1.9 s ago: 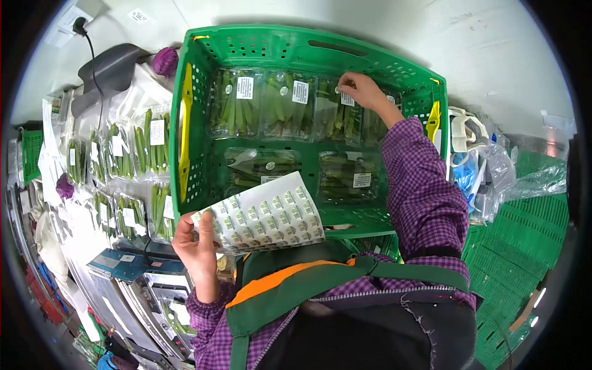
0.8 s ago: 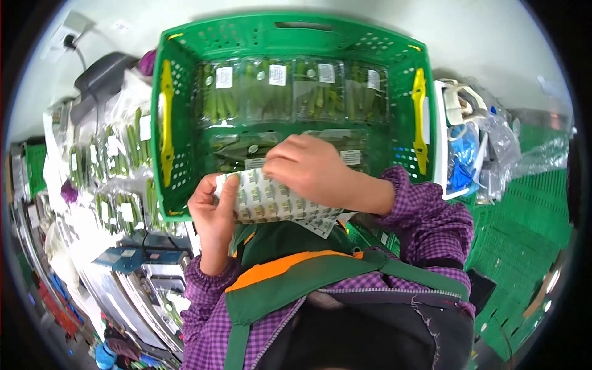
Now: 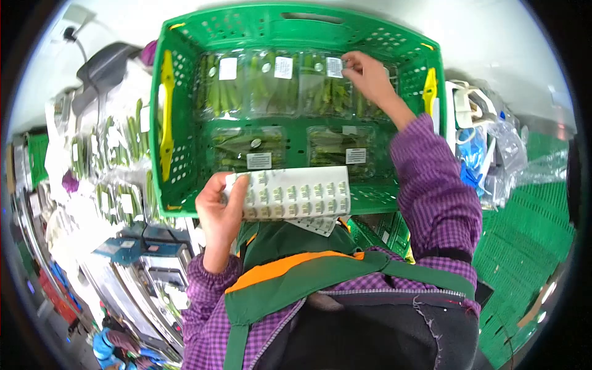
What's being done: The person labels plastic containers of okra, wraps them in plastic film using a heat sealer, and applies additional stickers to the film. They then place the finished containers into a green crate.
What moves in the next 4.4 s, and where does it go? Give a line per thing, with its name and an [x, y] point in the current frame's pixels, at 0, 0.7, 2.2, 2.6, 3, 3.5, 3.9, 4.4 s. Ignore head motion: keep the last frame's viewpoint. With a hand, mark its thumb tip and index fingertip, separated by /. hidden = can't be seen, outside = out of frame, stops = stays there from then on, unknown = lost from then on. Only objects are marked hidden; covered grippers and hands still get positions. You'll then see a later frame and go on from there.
white sheet of oval stickers: [291, 194] [283, 211] [190, 314] [174, 311] [174, 292] [171, 285] [166, 297] [173, 278]
left hand: [244, 180]/[241, 182] [233, 196]/[231, 196] [171, 309]/[177, 302] [156, 302]/[161, 296] [157, 299]/[163, 297] [158, 297]/[160, 291] [150, 296]/[156, 288] [149, 285]/[155, 279]
right hand: [345, 75]/[345, 67] [312, 162]/[312, 158] [176, 319]/[168, 320] [155, 308]/[152, 308] [149, 202]/[153, 199] [150, 185]/[141, 173] [149, 294]/[141, 292] [140, 277]/[137, 274]

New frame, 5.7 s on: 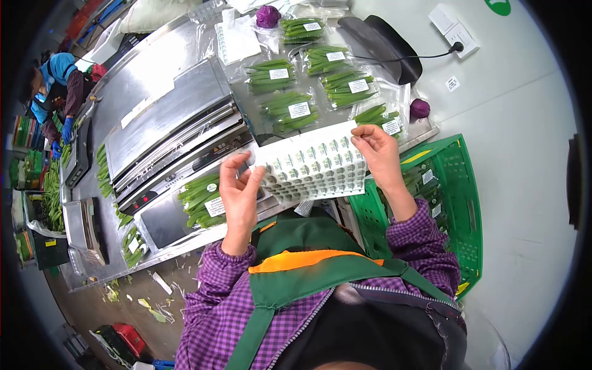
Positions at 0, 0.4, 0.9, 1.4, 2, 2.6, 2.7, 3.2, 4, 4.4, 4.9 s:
white sheet of oval stickers: [310, 165] [308, 165] [307, 172] [302, 186] [295, 187] [267, 176] [270, 173] [280, 163] [279, 155] [273, 144] [276, 136]
left hand: [259, 169]/[247, 154] [272, 178]/[260, 149] [272, 178]/[257, 144] [264, 184]/[263, 180] [254, 170]/[254, 171] [224, 164]/[226, 166] [226, 162]/[228, 164] [238, 152]/[240, 155] [241, 143]/[242, 147] [232, 145]/[235, 147] [238, 140]/[239, 145]
right hand: [355, 138]/[352, 133] [351, 145]/[345, 129] [351, 149]/[343, 137] [345, 161]/[340, 158] [332, 153]/[330, 145] [295, 93]/[302, 85] [292, 97]/[300, 87] [357, 73]/[360, 76] [292, 122]/[287, 115] [279, 56]/[283, 51] [288, 53]/[293, 48]

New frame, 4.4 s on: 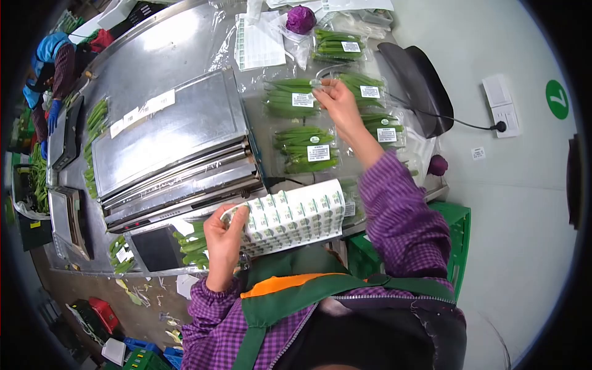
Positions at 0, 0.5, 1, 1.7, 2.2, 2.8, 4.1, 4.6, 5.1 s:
white sheet of oval stickers: [291, 217] [296, 210] [305, 214] [287, 213] [379, 306] outside outside hidden hidden
wrapped, labelled okra pack: [192, 245] [192, 245] [192, 245] [192, 245] [192, 245] [192, 245] [192, 245] [192, 245] [210, 244]
left hand: [243, 209]/[246, 210] [250, 204]/[251, 206] [260, 204]/[260, 205] [222, 221]/[224, 214] [349, 310]/[361, 285] [367, 356]/[374, 350] [342, 347]/[347, 342] [202, 305]/[199, 297] [110, 245]/[104, 245]
right hand: [315, 93]/[319, 86] [319, 78]/[327, 72] [367, 80]/[372, 80] [359, 210]/[344, 177] [394, 337]/[394, 331] outside [359, 361]/[352, 360] [291, 301]/[291, 289] [241, 257]/[242, 251]

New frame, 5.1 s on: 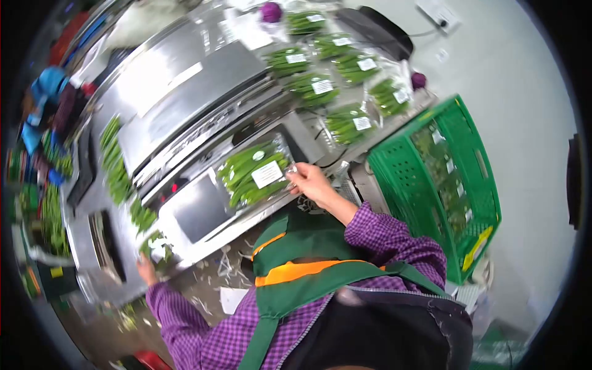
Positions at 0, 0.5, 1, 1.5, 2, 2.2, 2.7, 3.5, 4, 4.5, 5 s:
wrapped, labelled okra pack: [254, 173] [378, 91] [396, 94] stops
wrapped, labelled okra pack: [159, 250] [157, 253] [125, 250] [359, 51] [361, 61] stops
clear plastic tray of okra: [118, 183] [118, 183] [118, 183] [118, 183] [118, 183] [118, 183] [118, 183] [117, 189] [149, 121] [182, 104] [182, 104]
left hand: [143, 251]/[136, 257] [137, 259]/[146, 260] [124, 285]/[131, 275] [338, 47]/[340, 50] [353, 58]/[335, 58] [351, 85]/[341, 80] [126, 221]/[124, 218] [108, 208]/[106, 204] [127, 149]/[126, 142] [142, 149]/[139, 145] [151, 180]/[154, 175]
right hand: [288, 174]/[287, 174] [416, 91]/[409, 92] [415, 92]/[412, 93] [420, 79]/[418, 75] [421, 77]/[417, 74] [419, 82]/[415, 79] [245, 79]/[243, 78] [123, 171]/[124, 170] [171, 95]/[173, 88] [224, 82]/[230, 77] [229, 93]/[227, 98]

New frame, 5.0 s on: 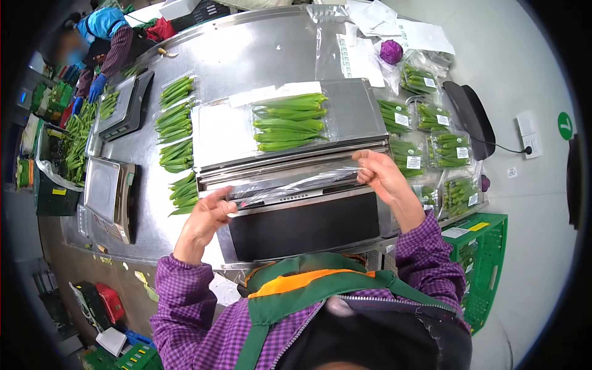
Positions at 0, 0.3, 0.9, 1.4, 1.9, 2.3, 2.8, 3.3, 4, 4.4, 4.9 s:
clear plastic tray of okra: [290, 123] [290, 123] [300, 164] [306, 238] [309, 264] [334, 293] [390, 247] [418, 200] [429, 195] stops
clear plastic tray of okra: [185, 192] [185, 192] [185, 192] [185, 192] [185, 192] [185, 192] [185, 192] [185, 192] [180, 206] [170, 233] [214, 150]
clear plastic wrapping film: [294, 188] [275, 105] hidden hidden hidden hidden hidden hidden hidden hidden hidden
left hand: [235, 203]/[234, 191] [177, 98]/[189, 103] [248, 146]/[267, 155] [264, 239]/[273, 247] [282, 267]/[284, 270] [277, 270]/[298, 267] [379, 256]/[383, 246] [314, 251]/[315, 240] [168, 212]/[167, 208] [150, 241]/[151, 238] [173, 176]/[172, 153]
right hand: [361, 158]/[355, 159] [372, 58]/[353, 45] [339, 136]/[335, 153] [342, 232]/[342, 237] [344, 254]/[341, 251] [383, 306]/[352, 298] [430, 237]/[429, 221] [442, 192]/[445, 184] [190, 225]/[186, 205] [192, 222]/[187, 206] [265, 143]/[263, 123]

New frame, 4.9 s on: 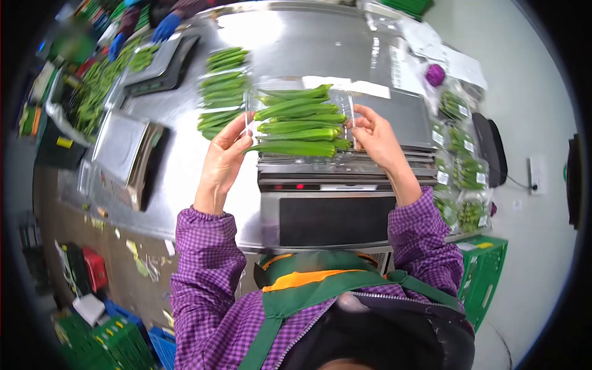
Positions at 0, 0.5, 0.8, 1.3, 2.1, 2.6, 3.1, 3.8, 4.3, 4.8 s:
clear plastic tray of okra: [299, 123] [362, 113] [367, 113] [366, 113] [378, 108] [378, 108] [378, 108] [360, 115] stops
single okra pod: hidden hidden hidden hidden [372, 113] [374, 129] [372, 132] [321, 119] [192, 107] [148, 106]
left hand: [251, 139]/[249, 115] [326, 121]/[321, 106] [329, 128]/[322, 111] [327, 128]/[320, 110] [356, 115]/[345, 96] [368, 138]/[366, 125] [361, 137]/[360, 126] [306, 125]/[305, 117] [177, 122]/[180, 121] [141, 111]/[141, 113]
right hand: [355, 130]/[350, 111] [398, 129]/[394, 114] [394, 114]/[394, 99] [389, 109]/[385, 102] [398, 111]/[388, 113] [386, 131]/[382, 127] [390, 135]/[382, 128] [383, 98]/[374, 89] [427, 129]/[422, 123] [371, 243]/[371, 247]

